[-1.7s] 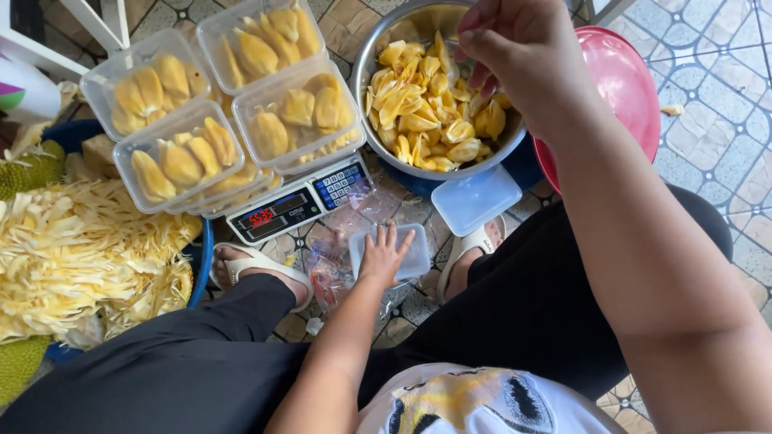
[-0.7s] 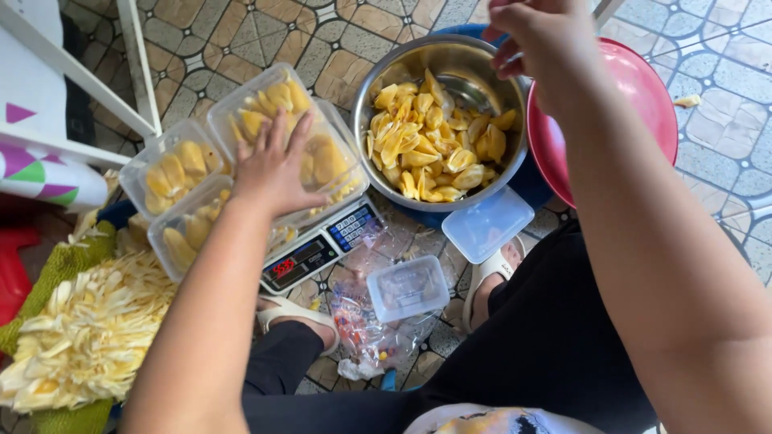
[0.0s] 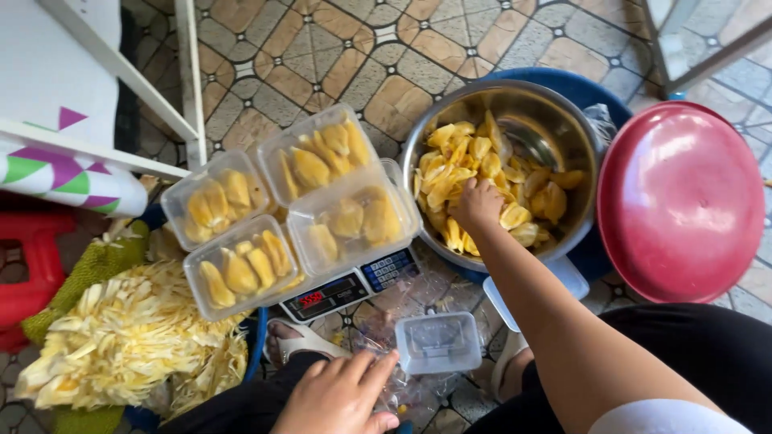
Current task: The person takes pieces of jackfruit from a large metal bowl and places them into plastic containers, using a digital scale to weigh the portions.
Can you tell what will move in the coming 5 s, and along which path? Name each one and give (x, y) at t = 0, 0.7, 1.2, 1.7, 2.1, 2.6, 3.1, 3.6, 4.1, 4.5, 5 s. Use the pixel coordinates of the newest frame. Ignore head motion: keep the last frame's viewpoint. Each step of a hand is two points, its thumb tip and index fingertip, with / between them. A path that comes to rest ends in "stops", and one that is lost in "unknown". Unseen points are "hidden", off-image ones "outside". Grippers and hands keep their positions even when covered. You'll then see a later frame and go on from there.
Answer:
yellow jackfruit piece: hidden (499, 178) (421, 202) (339, 227) (323, 231) stops
yellow jackfruit piece: hidden hidden hidden hidden hidden hidden (510, 212) (349, 206) (359, 214) stops
left hand: (394, 418)/(396, 355) outside/(392, 369) outside/(399, 375) outside/(421, 412) outside/(416, 399) outside/(405, 393) outside/(412, 389) outside/(407, 394) outside/(398, 392) outside/(403, 378) outside/(401, 373)
right hand: (449, 208)/(473, 185) (499, 156)/(482, 163) (361, 244)/(323, 251) (332, 231)/(350, 204) (326, 230)/(332, 205) (504, 250)/(525, 230) (499, 230)/(502, 217) (343, 223)/(356, 216) (510, 144)/(520, 157) (506, 200)/(525, 189) (501, 201)/(527, 191)

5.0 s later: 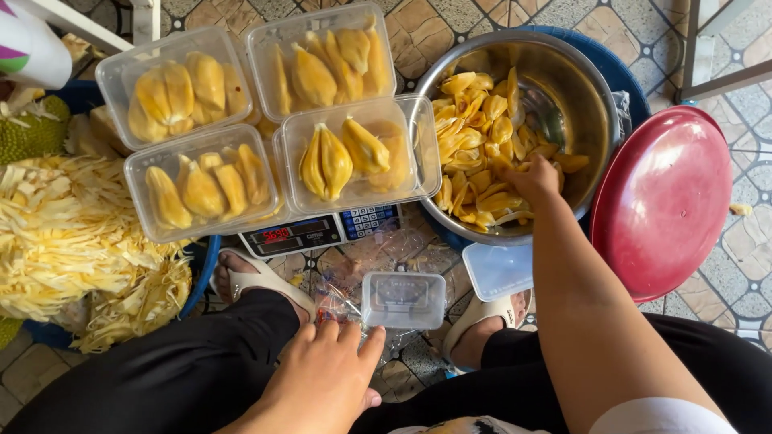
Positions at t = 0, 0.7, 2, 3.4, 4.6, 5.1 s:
clear plastic container: (359, 153) (359, 153) (359, 153) (359, 153) (345, 168) (359, 151)
yellow jackfruit piece: hidden (506, 198) (406, 159) stops
yellow jackfruit piece: hidden hidden hidden (436, 121) (387, 135) (389, 127)
left hand: (377, 399)/(378, 328) (375, 409)/(377, 334) (388, 414)/(383, 342) (358, 285)/(344, 233) (316, 217)/(322, 211) (355, 197)/(365, 204)
right hand: (499, 170)/(525, 166) (501, 208)/(490, 197) (513, 139)/(494, 127) (429, 141)/(416, 109) (360, 165)/(368, 129) (365, 151)/(374, 126)

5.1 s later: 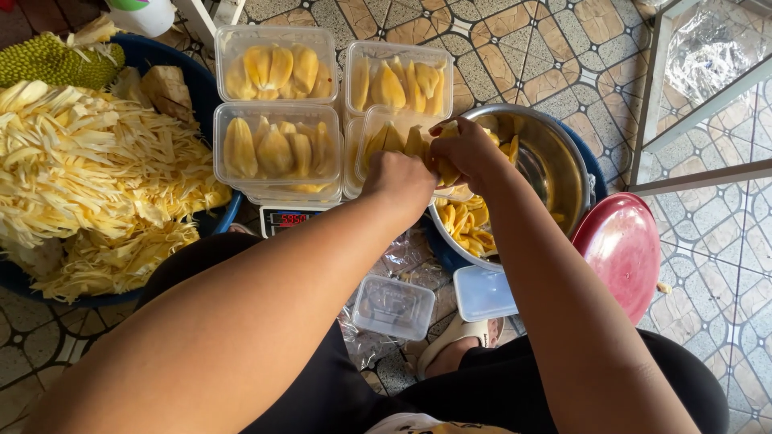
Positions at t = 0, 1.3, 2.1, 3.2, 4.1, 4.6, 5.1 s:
yellow jackfruit piece: (448, 134) (450, 154) hidden hidden (447, 150) stops
left hand: (401, 185)/(407, 193) (403, 180)/(410, 190) (352, 170)/(352, 168) (348, 163)/(351, 170) (337, 177)/(336, 164) (434, 265)/(408, 270) (389, 341)/(380, 307)
right hand: (426, 146)/(433, 132) (452, 144)/(456, 139) (405, 163)/(404, 140) (410, 145)/(414, 130) (466, 158)/(466, 142) (563, 192)/(563, 186) (476, 215)/(477, 217)

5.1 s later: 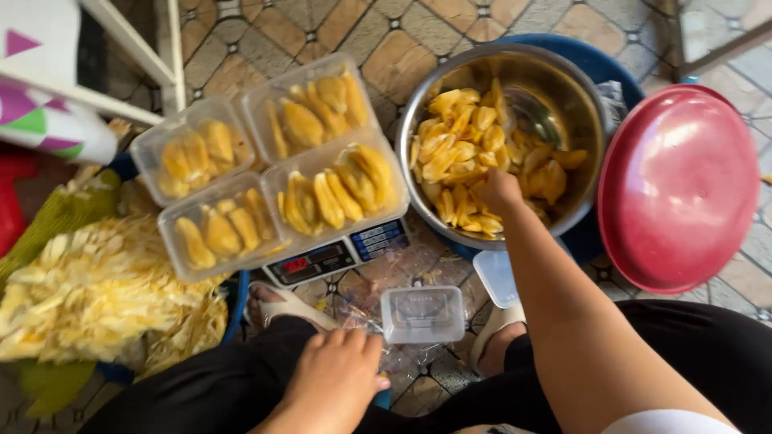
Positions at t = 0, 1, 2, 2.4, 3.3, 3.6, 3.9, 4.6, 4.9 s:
yellow jackfruit piece: hidden (380, 116) (293, 193) (290, 210) stops
left hand: (388, 384)/(373, 349) (401, 394)/(391, 354) (387, 389)/(378, 353) (390, 389)/(378, 354) (391, 388)/(381, 347) (391, 392)/(383, 351) (388, 393)/(383, 346) (386, 390)/(379, 350) (391, 383)/(381, 341)
right hand: (481, 186)/(486, 186) (378, 137)/(365, 117) (313, 214)/(299, 213) (290, 200)/(275, 185) (464, 198)/(465, 198) (461, 219)/(463, 201) (461, 198)/(461, 190) (497, 159)/(499, 150) (512, 147)/(526, 144)

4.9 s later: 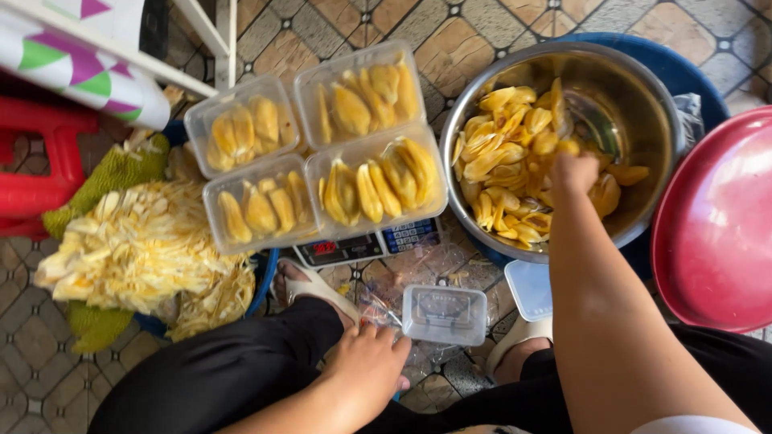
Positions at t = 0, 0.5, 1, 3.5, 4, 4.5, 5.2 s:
translucent plastic lid: (532, 288) (532, 288) (532, 288) (565, 290) (524, 244) (450, 162) (371, 192)
yellow jackfruit piece: (567, 149) (442, 100) (377, 164) (371, 170) (371, 170) hidden hidden
left hand: (406, 383)/(401, 340) (400, 379)/(405, 347) (390, 380)/(397, 348) (524, 282)/(516, 274) unknown
right hand: (563, 156)/(579, 154) (441, 109)/(448, 87) (386, 161)/(396, 148) unknown

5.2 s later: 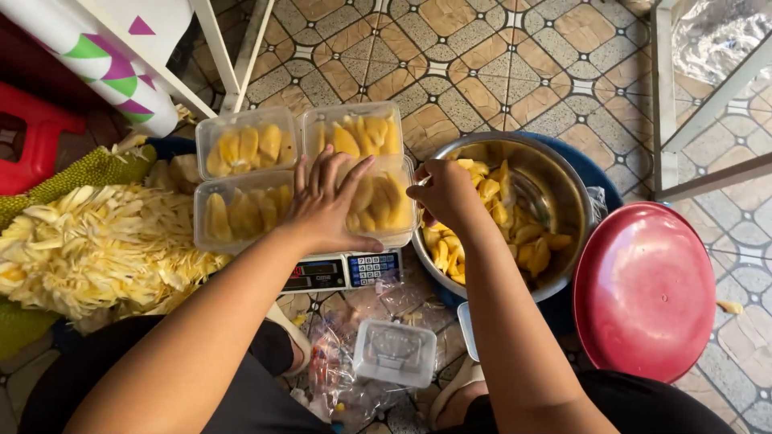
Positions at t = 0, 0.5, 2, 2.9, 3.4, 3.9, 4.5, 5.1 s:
clear plastic container: (359, 203) (363, 201) (360, 200) (271, 114) (253, 129) (242, 132) stops
translucent plastic lid: (359, 201) (362, 199) (359, 199) (270, 112) (253, 128) (242, 131) stops
left hand: (382, 258)/(371, 158) (376, 256)/(367, 167) (377, 218)/(361, 156) (251, 146)/(246, 156) (247, 148)/(223, 154) (361, 335)/(366, 333) (345, 322)/(350, 326) (354, 319)/(357, 309)
right hand: (412, 193)/(415, 182) (411, 190)/(416, 177) (411, 170)/(411, 162) (455, 111)/(453, 107) (520, 151)/(523, 154) (535, 190)/(532, 178) (534, 197)/(531, 186) (524, 200)/(522, 191)

